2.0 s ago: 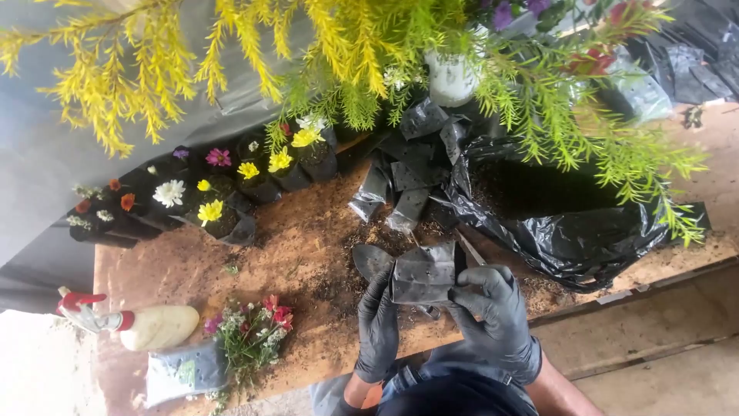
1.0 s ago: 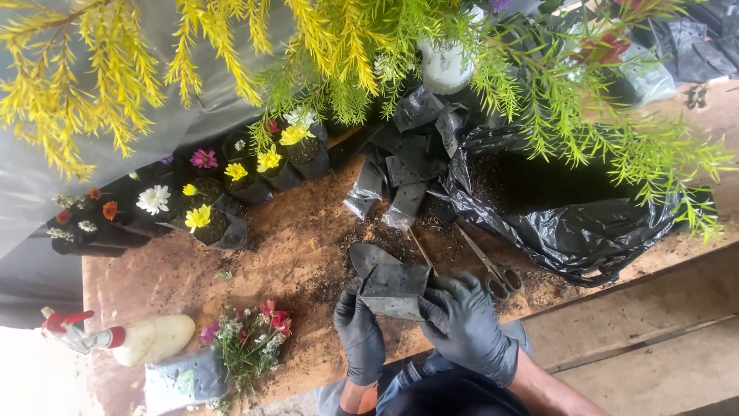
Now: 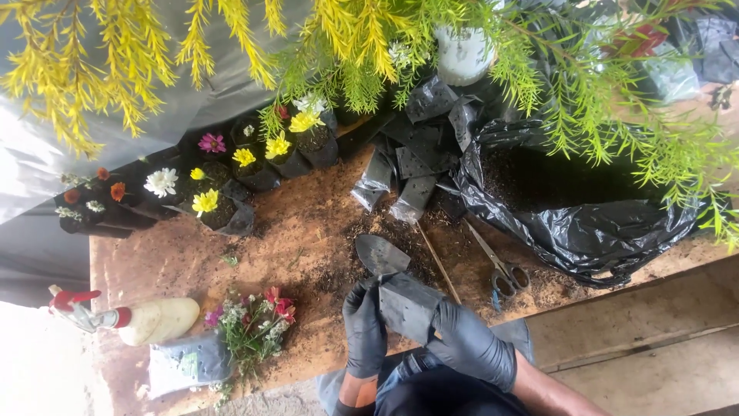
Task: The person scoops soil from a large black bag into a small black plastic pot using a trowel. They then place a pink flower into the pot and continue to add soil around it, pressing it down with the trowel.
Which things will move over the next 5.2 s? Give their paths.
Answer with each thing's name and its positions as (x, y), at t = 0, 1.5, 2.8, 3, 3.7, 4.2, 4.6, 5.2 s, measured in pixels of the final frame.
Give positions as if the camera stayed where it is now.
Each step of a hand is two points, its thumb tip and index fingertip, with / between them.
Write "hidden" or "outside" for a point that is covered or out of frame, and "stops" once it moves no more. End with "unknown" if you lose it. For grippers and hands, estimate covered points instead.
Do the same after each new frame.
small black plastic pot: (409, 307) (354, 302) (368, 281) (380, 282) (398, 270) (417, 267) (428, 253) (444, 235)
metal trowel with dark handle: (385, 258) (403, 275) (603, 188) (594, 175) hidden hidden (578, 187) (579, 185)
left hand: (377, 283)/(384, 277) (327, 284)/(347, 268) (345, 271)/(370, 264) (353, 274)/(375, 264) (375, 272)/(389, 258) (416, 273)/(416, 256) (405, 256)/(415, 240) (411, 228)/(436, 222)
right hand: (424, 340)/(408, 299) (432, 294)/(426, 274) (597, 212)/(609, 200) (667, 163)/(629, 152) (615, 157)/(603, 154) (600, 161)/(605, 154) (597, 174)/(595, 164) (591, 164)/(599, 165)

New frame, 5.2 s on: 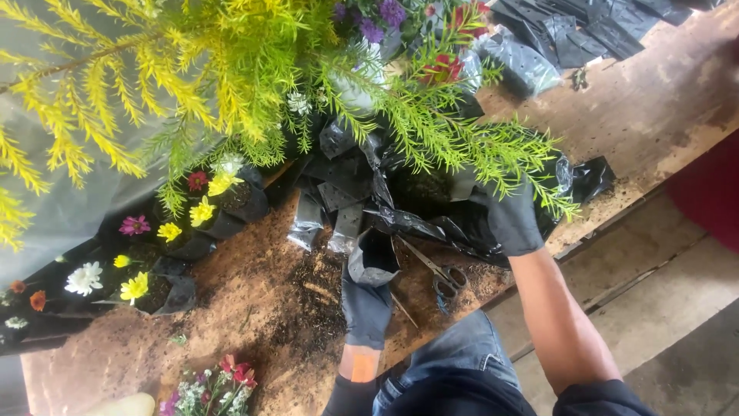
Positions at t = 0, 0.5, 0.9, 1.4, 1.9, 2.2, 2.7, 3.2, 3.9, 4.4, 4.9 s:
small black plastic pot: (373, 258) (364, 259) (362, 263) (352, 270) (355, 274) (354, 274) (357, 271) (359, 269) (365, 274) (355, 282) (347, 274)
metal trowel with dark handle: (466, 185) (473, 190) (387, 242) (468, 190) (451, 185) (453, 174) (458, 179) (477, 186) (370, 258) (348, 277) (467, 189)
left hand: (341, 259)/(364, 248) (332, 254)/(354, 242) (326, 265)/(342, 252) (340, 282)/(336, 262) (329, 284)/(343, 262) (331, 283)/(341, 263) (337, 281)/(345, 257) (335, 276)/(346, 258) (335, 281)/(350, 270) (327, 278)/(345, 259) (322, 285)/(338, 260)
right hand: (470, 165)/(476, 165) (491, 175)/(497, 169) (377, 247)/(383, 241) (473, 178)/(473, 186) (445, 176)/(459, 190) (445, 172)/(464, 151) (465, 175)/(472, 171) (492, 181)/(492, 171) (363, 260)/(368, 260) (338, 280)/(333, 279) (472, 171)/(467, 197)

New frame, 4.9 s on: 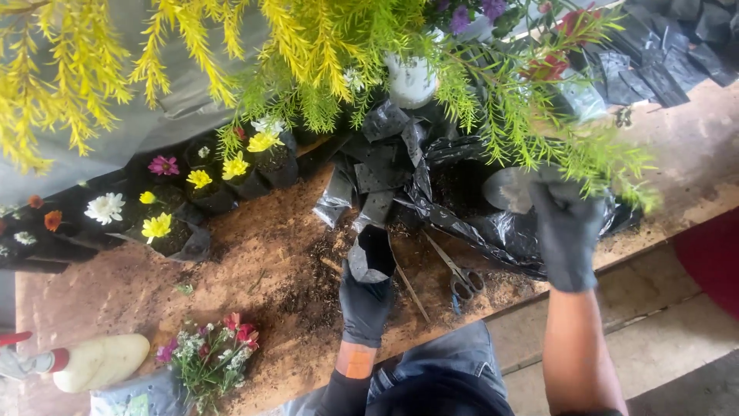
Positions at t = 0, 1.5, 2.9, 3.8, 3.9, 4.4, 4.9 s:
small black plastic pot: (372, 255) (380, 257) (380, 259) (378, 259) (380, 256) (377, 260) (374, 271)
metal trowel with dark handle: (527, 191) (476, 227) (517, 184) (521, 194) (518, 195) (420, 240) (396, 266)
right hand: (535, 175)/(525, 198) (482, 213)/(496, 210) (507, 177)/(509, 181) (538, 203)/(539, 199) (540, 191)/(539, 187) (414, 239)/(422, 238) (399, 280)/(399, 272)

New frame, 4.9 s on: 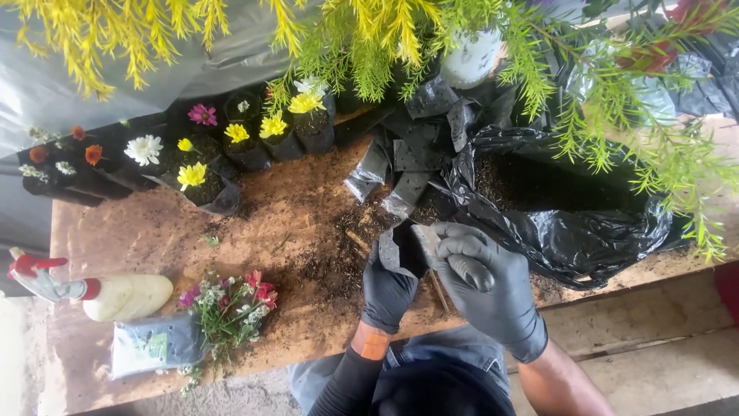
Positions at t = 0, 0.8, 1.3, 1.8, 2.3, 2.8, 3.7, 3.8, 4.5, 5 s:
small black plastic pot: (401, 251) (406, 249) (404, 244) (404, 243) (393, 246) (370, 259) (370, 263) (371, 266) (358, 270) (364, 258)
metal trowel with dark handle: (436, 250) (558, 182) (575, 189) (522, 223) (438, 240) (387, 253) (384, 260) (383, 261) (364, 270) (364, 263)
left hand: (377, 239)/(403, 222) (379, 242)/(404, 227) (379, 239)/(402, 222) (377, 232)/(397, 220) (361, 236)/(383, 223) (344, 254)/(356, 244) (362, 254)/(353, 243) (358, 253)/(356, 254) (353, 283)/(336, 255) (361, 277)/(342, 245)
right hand: (437, 264)/(439, 256) (544, 176)/(546, 171) (588, 186)/(599, 190) (539, 215)/(553, 211) (435, 245)/(434, 246) (387, 258)/(379, 255) (389, 259)/(386, 256) (384, 259)/(381, 257) (366, 268)/(358, 267) (370, 267)/(364, 264)

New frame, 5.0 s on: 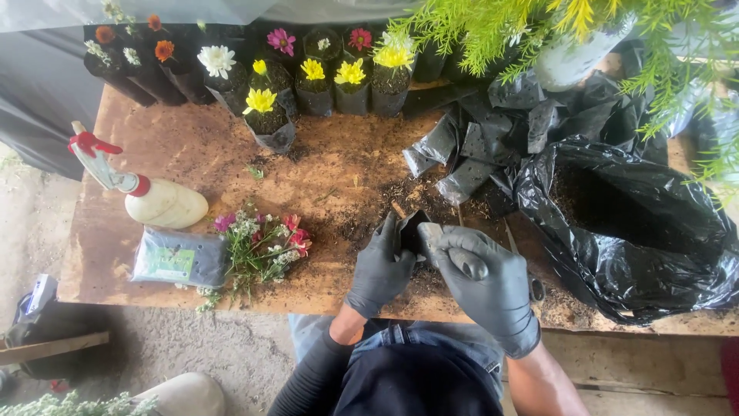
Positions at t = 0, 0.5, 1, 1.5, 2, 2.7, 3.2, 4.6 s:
metal trowel with dark handle: (439, 242) (441, 239) (435, 240) (427, 242) (638, 219) (645, 221) (506, 232) (538, 229)
left hand: (406, 254)/(392, 217) (404, 226)/(405, 218) (394, 234)/(390, 209) (394, 228)/(396, 213) (392, 230)/(396, 222) (394, 223)/(397, 212) (383, 227)/(392, 214) (392, 221)/(379, 201)
right hand: (442, 247)/(440, 242) (440, 240)/(441, 237) (436, 249)/(432, 242) (425, 263)/(422, 247) (642, 220)/(661, 218) (674, 231)/(686, 224) (523, 228)/(537, 226) (543, 238)/(553, 238)

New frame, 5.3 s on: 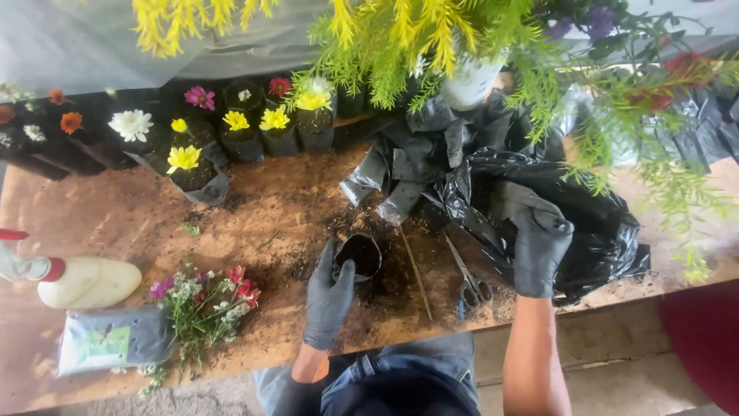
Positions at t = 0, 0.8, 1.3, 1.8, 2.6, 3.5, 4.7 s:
small black plastic pot: (359, 258) (357, 256) (352, 260) (352, 252) (345, 248) (344, 249) (341, 259)
metal trowel with dark handle: (514, 203) (475, 239) (384, 258) (412, 246) (523, 236) hidden hidden
left hand: (349, 259)/(331, 235) (355, 251)/(344, 240) (340, 240)/(344, 238) (326, 236)/(333, 233) (346, 279)/(311, 232) (336, 274)/(304, 233) (330, 284)/(318, 251)
right hand: (518, 205)/(523, 199) (493, 240)/(501, 238) (381, 259)/(383, 257) (414, 247)/(414, 245) (523, 246)/(541, 240) (334, 279)/(346, 232) (331, 286)/(335, 241)

